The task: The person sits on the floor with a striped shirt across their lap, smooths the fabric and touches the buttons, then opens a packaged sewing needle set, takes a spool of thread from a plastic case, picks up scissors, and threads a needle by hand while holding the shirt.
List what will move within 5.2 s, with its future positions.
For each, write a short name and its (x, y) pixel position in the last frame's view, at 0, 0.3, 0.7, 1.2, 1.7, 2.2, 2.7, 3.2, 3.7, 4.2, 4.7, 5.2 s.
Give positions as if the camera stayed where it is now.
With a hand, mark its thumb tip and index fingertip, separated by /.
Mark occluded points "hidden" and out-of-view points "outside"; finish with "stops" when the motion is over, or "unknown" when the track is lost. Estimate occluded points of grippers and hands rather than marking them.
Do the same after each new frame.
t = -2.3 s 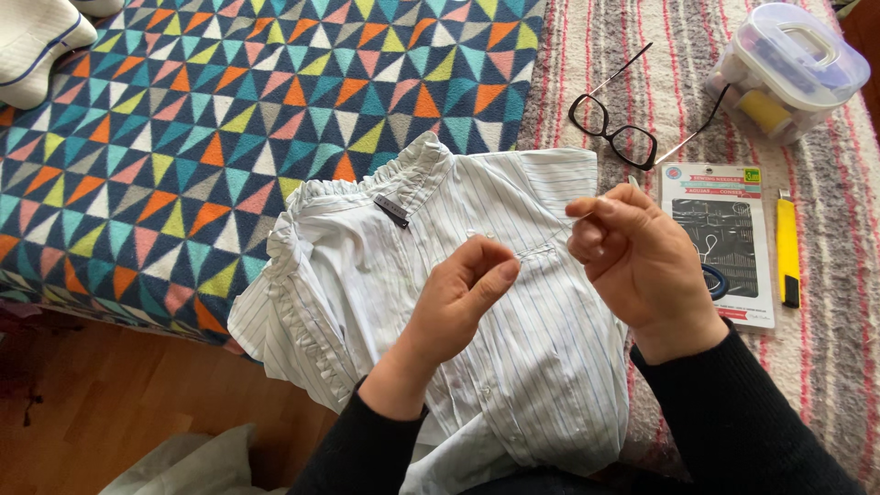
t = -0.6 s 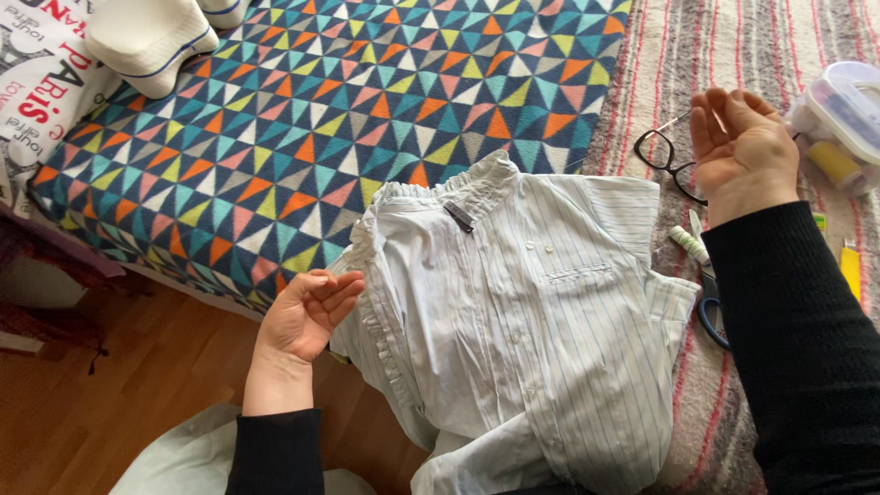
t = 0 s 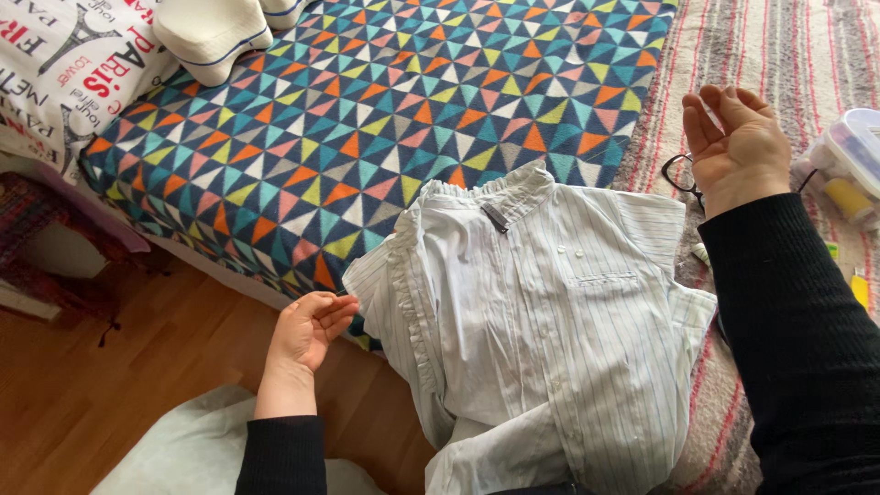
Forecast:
white striped shirt: (543, 327) (543, 327) (543, 327) (543, 327) (543, 327) (543, 327) (543, 327) (543, 327) (543, 327) (533, 287) (519, 287) (528, 275)
sewing needle with pale green thread: (715, 91) (691, 46) (651, 86) (610, 128) (573, 166) (728, 192) outside (714, 211) (598, 220) (586, 227) outside (774, 255)
small white button: (579, 253) (579, 253) (579, 253) (579, 253) (579, 253) (579, 253) (579, 253) (579, 253) (579, 253) (587, 226) hidden hidden
left hand: (326, 296)/(334, 299) (331, 313)/(328, 320) (323, 314)/(324, 320) (294, 310)/(296, 317) (316, 283)/(316, 284) (480, 331)/(479, 326) (461, 310)/(455, 313) (460, 323)/(453, 327) (515, 244)/(518, 258) (515, 228)/(523, 234) (513, 229)/(528, 228) (506, 230)/(522, 228)
right hand: (734, 90)/(738, 88) (731, 34)/(740, 35) (746, 42)/(732, 39) (700, 110)/(695, 118) (603, 152)/(598, 153) (752, 201)/(755, 201) outside outside (609, 225)/(610, 215) (587, 229)/(590, 224) (867, 207)/(870, 214) (785, 255)/(793, 256)

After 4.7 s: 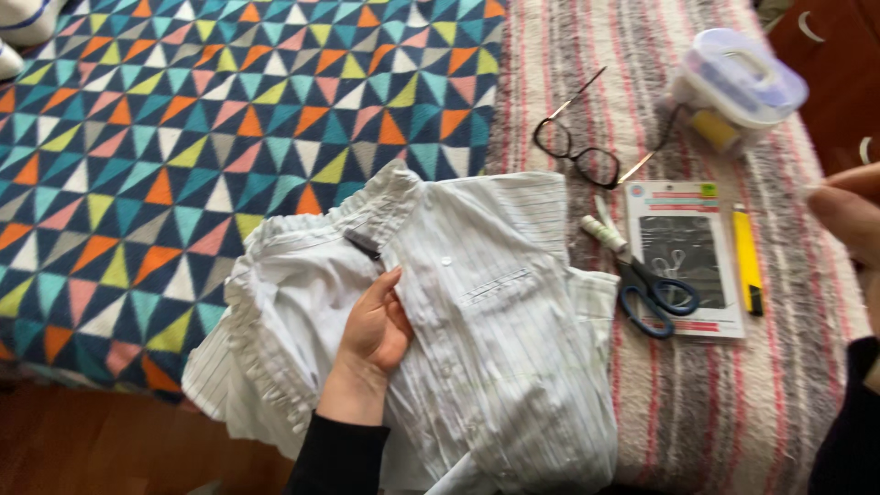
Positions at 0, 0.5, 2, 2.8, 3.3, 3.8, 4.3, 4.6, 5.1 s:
white striped shirt: (419, 344) (428, 324) (418, 322) (415, 308) stops
sewing needle with pale green thread: (803, 191) (683, 234) (439, 224) (405, 252) (402, 256) (402, 255) (401, 257) (401, 256) (454, 234)
right hand: (784, 197)/(786, 201) (694, 234)/(701, 230) (445, 230)/(450, 225) (416, 255)/(410, 252) (413, 256)/(408, 253) (412, 256)/(409, 251) (409, 255)/(407, 251) (411, 256)/(409, 252) (458, 234)/(461, 229)

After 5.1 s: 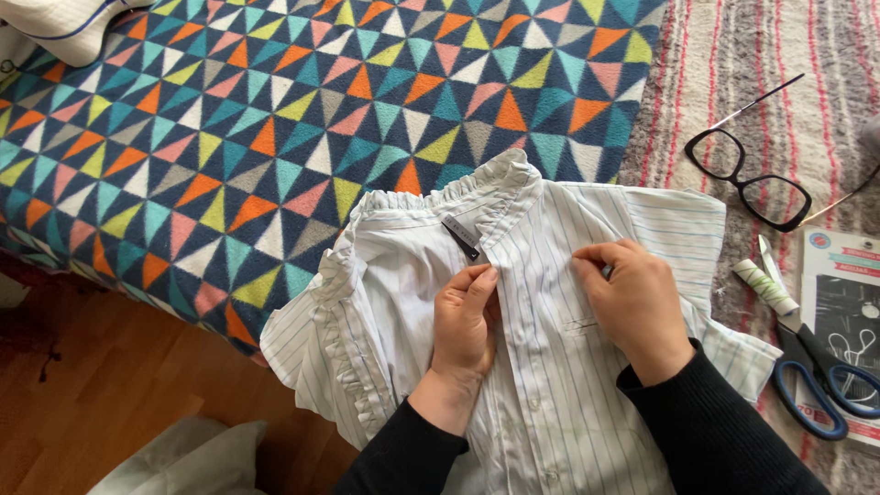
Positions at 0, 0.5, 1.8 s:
sewing needle with pale green thread: (571, 257) (586, 256) (541, 276)
left hand: (489, 274)/(499, 268) (490, 261)/(494, 262) (530, 275)/(527, 271)
right hand: (576, 259)/(579, 252) (594, 269)/(586, 247) (551, 293)/(582, 261)

